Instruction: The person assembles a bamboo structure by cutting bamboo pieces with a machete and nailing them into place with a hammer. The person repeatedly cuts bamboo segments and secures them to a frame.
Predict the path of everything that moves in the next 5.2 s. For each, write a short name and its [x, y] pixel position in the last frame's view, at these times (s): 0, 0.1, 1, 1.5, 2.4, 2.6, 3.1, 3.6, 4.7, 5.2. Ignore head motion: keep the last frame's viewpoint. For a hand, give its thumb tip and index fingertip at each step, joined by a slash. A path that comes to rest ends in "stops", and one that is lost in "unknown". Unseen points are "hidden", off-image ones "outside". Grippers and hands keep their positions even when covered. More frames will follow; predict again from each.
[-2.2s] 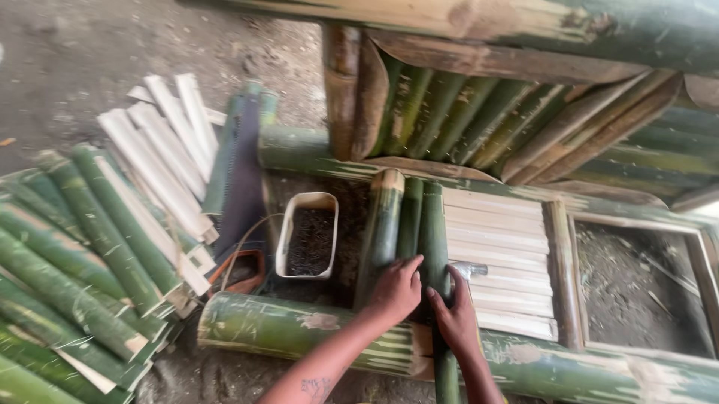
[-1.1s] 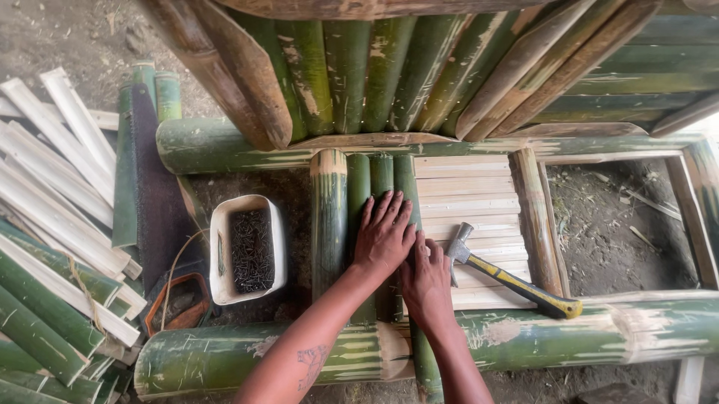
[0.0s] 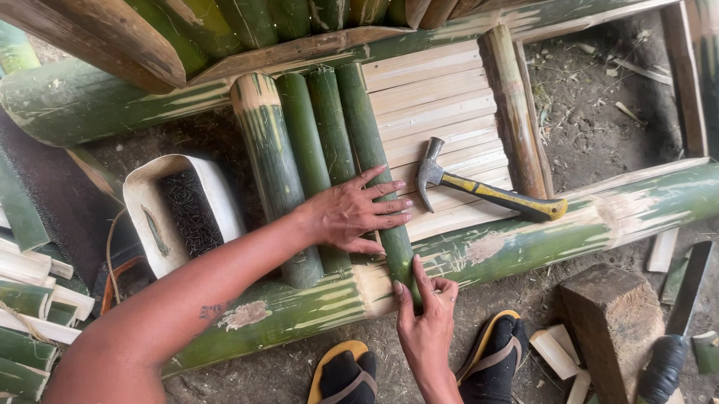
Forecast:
green bamboo slat: [380, 185] [376, 183] [437, 353] outside outside outside outside outside outside [546, 403]
machete with blue-black handle: [679, 320] [679, 320] [679, 320] outside outside outside outside outside outside outside
left hand: [382, 257]/[408, 216] [379, 250]/[404, 209] outside outside outside outside outside outside outside outside
right hand: [401, 288]/[417, 259] [395, 279]/[413, 250] outside outside outside outside outside outside outside outside

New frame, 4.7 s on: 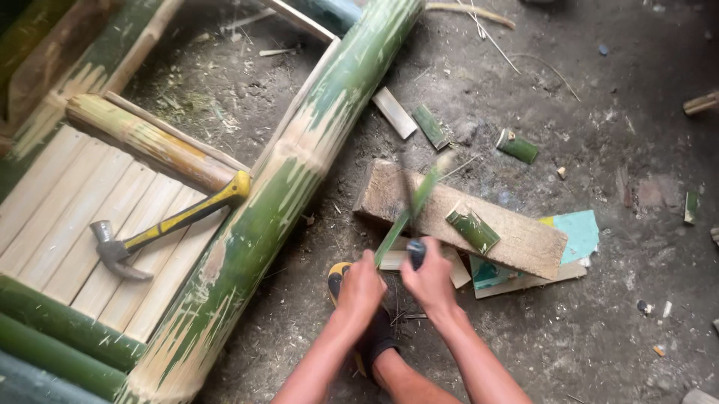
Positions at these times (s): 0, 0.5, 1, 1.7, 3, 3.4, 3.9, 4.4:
green bamboo slat: [402, 222] [388, 243] [312, 274] [135, 255] [128, 241] stops
claw hammer with yellow and black handle: [169, 224] [169, 224] [169, 224] [169, 224] [26, 369] outside [32, 299] [46, 202]
machete with blue-black handle: [410, 219] [404, 204] [398, 172] [257, 214] hidden hidden hidden hidden
left hand: [378, 271]/[378, 259] [380, 271]/[379, 264] [314, 257]/[286, 254] outside outside outside outside outside
right hand: [405, 263]/[414, 251] [402, 258]/[411, 245] [368, 242]/[390, 206] [16, 325]/[21, 299] outside outside outside outside

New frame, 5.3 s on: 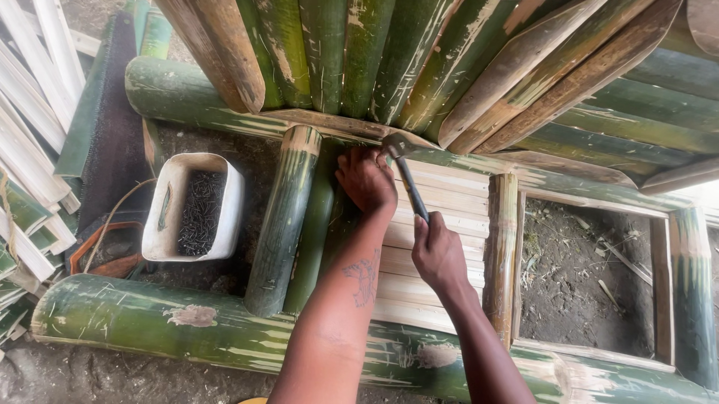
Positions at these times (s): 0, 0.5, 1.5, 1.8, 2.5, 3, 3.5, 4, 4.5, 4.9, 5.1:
claw hammer with yellow and black handle: [417, 202] [431, 208] [417, 217] [418, 215] [411, 220] [401, 249] [141, 342] outside outside outside outside
left hand: [381, 152]/[380, 152] [382, 162]/[377, 154] [376, 208]/[364, 183] [380, 209]/[368, 183] [378, 217]/[367, 189] [379, 225]/[368, 189] [154, 258]/[161, 251] [149, 258]/[158, 265] [299, 350]/[301, 351] [309, 358]/[301, 366] [310, 355]/[304, 363]
right hand: [421, 218]/[425, 232] [432, 225]/[433, 236] [418, 234]/[419, 239] [418, 230]/[423, 237] [411, 226]/[412, 239] [408, 258]/[408, 278] [182, 346]/[187, 368] outside outside outside outside

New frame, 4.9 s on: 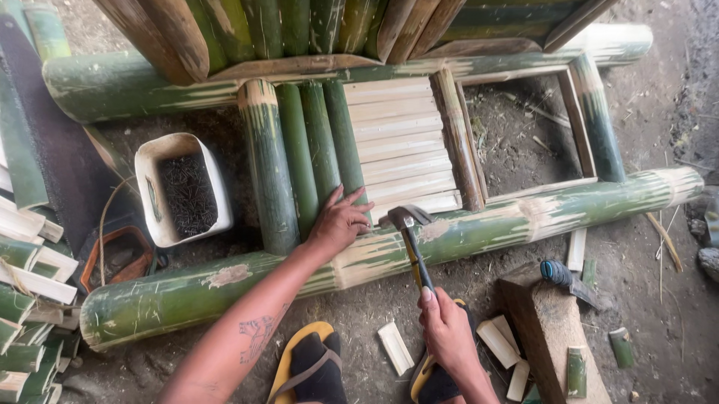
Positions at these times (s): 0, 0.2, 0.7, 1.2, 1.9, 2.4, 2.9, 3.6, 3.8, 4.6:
claw hammer with yellow and black handle: [419, 267] [408, 265] [412, 272] [401, 249] [410, 247] [330, 242] [389, 246] [411, 260] [415, 253] [414, 259]
left hand: [371, 226]/[367, 234] [370, 226]/[368, 232] [369, 229]/[372, 229] [354, 205]/[370, 203] [342, 209]/[363, 207] [198, 201]/[200, 194] [281, 180]/[276, 192] [363, 222]/[365, 227] [366, 223]/[363, 230] [363, 233]/[357, 235]
right hand: [426, 293]/[422, 314] [417, 285]/[419, 306] [417, 293]/[414, 306] [413, 285]/[412, 244] [412, 281]/[420, 251] [338, 281]/[343, 245] [394, 287]/[397, 252] [422, 294]/[423, 259] stops

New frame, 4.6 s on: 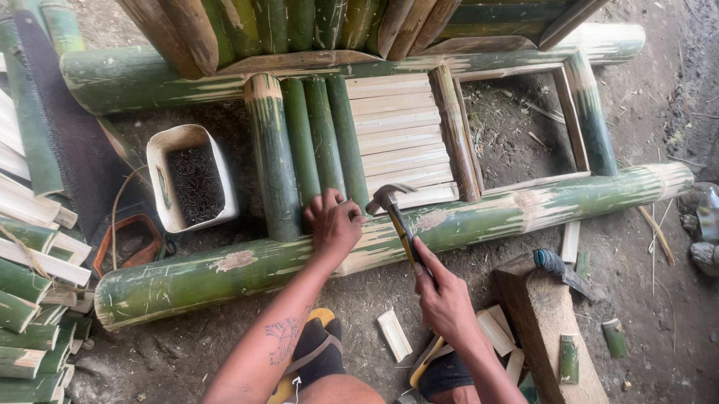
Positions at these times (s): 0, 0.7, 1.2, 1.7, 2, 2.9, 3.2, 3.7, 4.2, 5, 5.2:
claw hammer with yellow and black handle: [407, 241] [401, 231] [416, 233] [420, 250] [421, 238] [412, 226] [410, 222] [403, 235] [343, 180] [324, 184] [324, 184]
left hand: [361, 220]/[356, 222] [361, 219]/[351, 217] [357, 212]/[351, 209] [361, 195]/[363, 165] [362, 194]/[364, 166] [362, 191]/[364, 164] [364, 189]/[366, 163] [364, 191]/[367, 161] [270, 165]/[272, 156] [4, 276]/outside [100, 250]/[97, 236]
right hand: [419, 271]/[418, 239] [410, 251]/[407, 225] [423, 245]/[422, 217] [426, 256]/[421, 234] [430, 248]/[426, 222] [417, 247]/[417, 215] [414, 251]/[412, 217] [410, 257]/[405, 225] [340, 215]/[338, 190] [158, 291]/[142, 287] [206, 243]/[186, 219]

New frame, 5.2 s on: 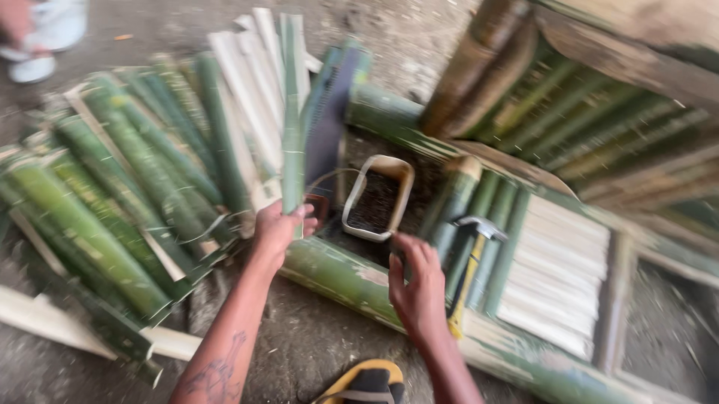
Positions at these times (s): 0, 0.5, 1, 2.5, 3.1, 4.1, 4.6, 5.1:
green bamboo slat: [293, 129] [424, 237] [558, 310] [528, 265] [559, 285] outside outside outside
left hand: [301, 212]/[301, 201] [401, 326]/[408, 318] [535, 220]/[550, 196] [509, 300]/[540, 295] [558, 340]/[571, 312] outside outside outside
right hand: [393, 260]/[395, 234] [540, 316]/[594, 283] [550, 330]/[571, 308] [519, 333]/[529, 328] [580, 393]/[587, 372] outside outside outside

